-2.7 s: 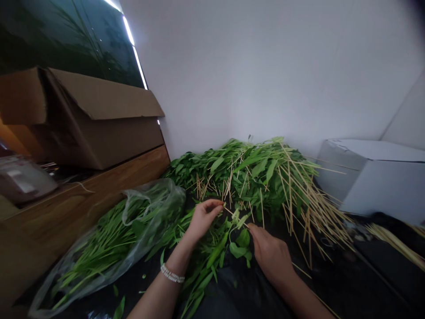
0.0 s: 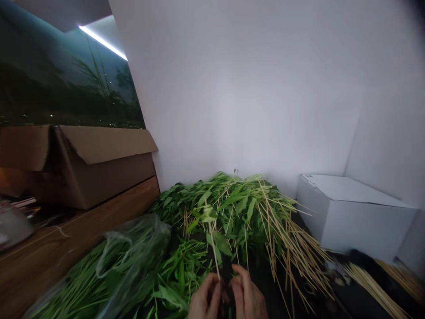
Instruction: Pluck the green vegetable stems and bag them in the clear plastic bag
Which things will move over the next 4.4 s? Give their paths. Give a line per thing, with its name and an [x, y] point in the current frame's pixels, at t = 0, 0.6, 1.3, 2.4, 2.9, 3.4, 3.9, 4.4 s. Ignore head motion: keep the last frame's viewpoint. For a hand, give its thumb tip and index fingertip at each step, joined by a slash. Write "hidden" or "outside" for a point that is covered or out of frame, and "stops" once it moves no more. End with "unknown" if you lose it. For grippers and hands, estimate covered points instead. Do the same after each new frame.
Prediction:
bamboo skewer with leafy greens: hidden [228, 184] [222, 193] hidden hidden hidden hidden hidden
bamboo skewer: hidden hidden [249, 286] [252, 299] [256, 291] [253, 291] stops
leafy green stem: hidden hidden hidden [186, 267] [205, 266] [209, 270] stops
right hand: [237, 284]/[232, 269] [226, 294]/[226, 271] [244, 278]/[237, 280] [257, 295]/[251, 295] [240, 278]/[235, 273] [239, 283]/[232, 271] [238, 287]/[230, 274] [236, 287]/[229, 274]

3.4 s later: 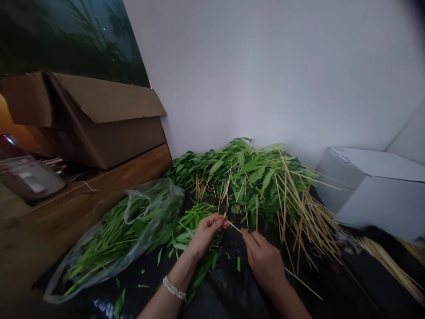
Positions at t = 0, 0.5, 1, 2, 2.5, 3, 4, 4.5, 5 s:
bamboo skewer: [260, 247] [259, 249] [259, 248] [258, 249] [257, 251] [250, 249] [251, 238] stops
leafy green stem: [220, 228] [219, 229] [219, 229] [221, 231] [220, 232] [226, 233] [236, 228] stops
left hand: [225, 220]/[227, 218] [224, 221]/[227, 220] [225, 222]/[227, 222] [226, 224]/[227, 224] [225, 225]/[225, 226] [225, 224]/[227, 224] [209, 216]/[209, 217] [221, 224]/[222, 223] [216, 221]/[217, 219]

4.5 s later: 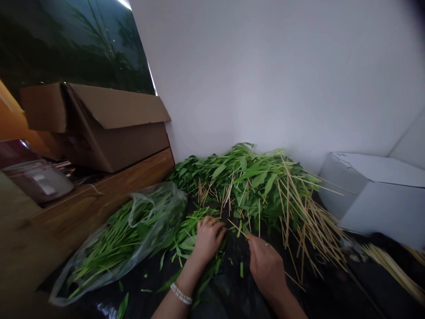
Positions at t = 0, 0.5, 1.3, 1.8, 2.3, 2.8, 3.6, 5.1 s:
leafy green stem: [220, 236] [220, 231] [221, 235] [221, 234] [221, 235] [220, 235] [221, 237] [234, 229]
left hand: [224, 228]/[225, 227] [219, 225]/[221, 223] [224, 223]/[229, 222] [224, 223]/[228, 221] [225, 224]/[228, 230] [222, 221]/[225, 220] [226, 226]/[227, 227] [223, 256]/[234, 255]

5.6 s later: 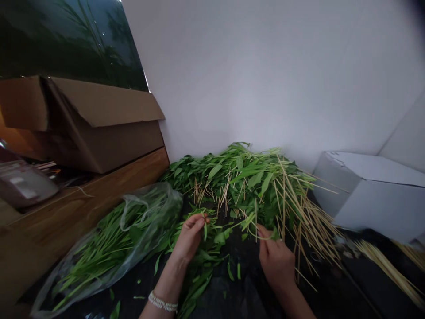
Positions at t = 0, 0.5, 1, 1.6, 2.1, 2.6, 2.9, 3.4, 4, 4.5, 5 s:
bamboo skewer: [266, 235] [249, 245] [250, 245] [250, 247] [249, 248] [248, 249] [248, 250] [244, 247] [231, 246] [256, 226] [253, 227]
leafy green stem: [248, 223] [229, 237] [229, 237] [228, 239] [228, 239] [227, 239] [227, 240] hidden hidden hidden hidden
leafy green stem: [242, 222] [225, 236] [225, 236] [225, 238] [224, 238] [224, 238] [224, 238] hidden hidden hidden hidden
leafy green stem: [205, 231] [214, 233] [215, 234] [215, 235] [215, 236] [217, 238] [219, 239] [219, 233] hidden hidden hidden
left hand: [206, 220]/[207, 217] [215, 223]/[216, 220] [218, 226]/[218, 224] [220, 228]/[220, 226] [219, 229]/[219, 228] [221, 231]/[220, 231] [223, 233]/[222, 234] [225, 235]/[225, 230] [211, 219]/[213, 219] [191, 207]/[199, 206] [210, 209]/[213, 208]
right hand: [261, 237]/[256, 228] [249, 248]/[239, 234] [248, 247]/[239, 233] [247, 249]/[238, 236] [247, 250]/[238, 238] [246, 251]/[238, 238] [245, 251]/[237, 239] [243, 251]/[236, 238] [242, 242]/[234, 242] [261, 241]/[255, 232] [259, 242]/[254, 231]

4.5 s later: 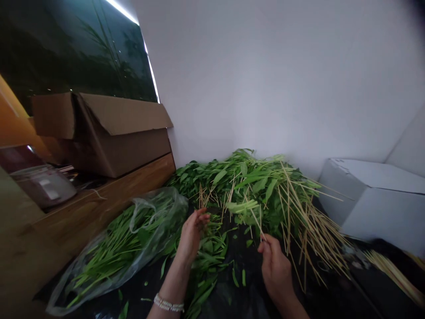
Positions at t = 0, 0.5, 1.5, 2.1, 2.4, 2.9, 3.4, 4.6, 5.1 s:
bamboo skewer: [261, 231] [259, 231] [257, 229] [241, 239] stops
leafy green stem: hidden [214, 219] [209, 197] [212, 227] [210, 227] [210, 228] [210, 228] [215, 229] [214, 230]
left hand: [199, 209]/[206, 209] [216, 213]/[219, 212] [204, 184]/[207, 181] [211, 215]/[210, 212] [210, 217]/[209, 213] [209, 217]/[208, 214] [211, 219]/[210, 216] [219, 227]/[217, 228] [214, 221]/[217, 222]
right hand: [267, 246]/[261, 237] [265, 247]/[259, 236] [263, 247]/[257, 236] [254, 251]/[245, 239] [253, 252]/[243, 240] stops

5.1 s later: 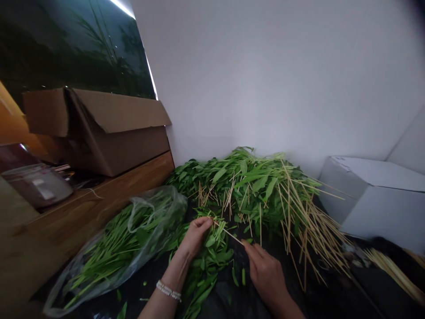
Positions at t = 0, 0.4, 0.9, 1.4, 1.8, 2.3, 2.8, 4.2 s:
bamboo skewer: [239, 241] [242, 238] [264, 226] [264, 228] [253, 231] [241, 236] [240, 238] [239, 239]
leafy green stem: hidden hidden [208, 226] [201, 217] [207, 222] [208, 225] [207, 228] [209, 230]
left hand: [213, 221]/[216, 221] [211, 219]/[214, 219] [215, 227]/[222, 218] [208, 215]/[212, 209] [209, 214]/[212, 210] [210, 215]/[213, 211] [210, 217]/[211, 214] [213, 220]/[214, 221]
right hand: [253, 254]/[242, 241] [256, 250]/[247, 239] [271, 243]/[266, 236] [269, 242]/[264, 235] [262, 245]/[255, 238] [256, 251]/[245, 238] stops

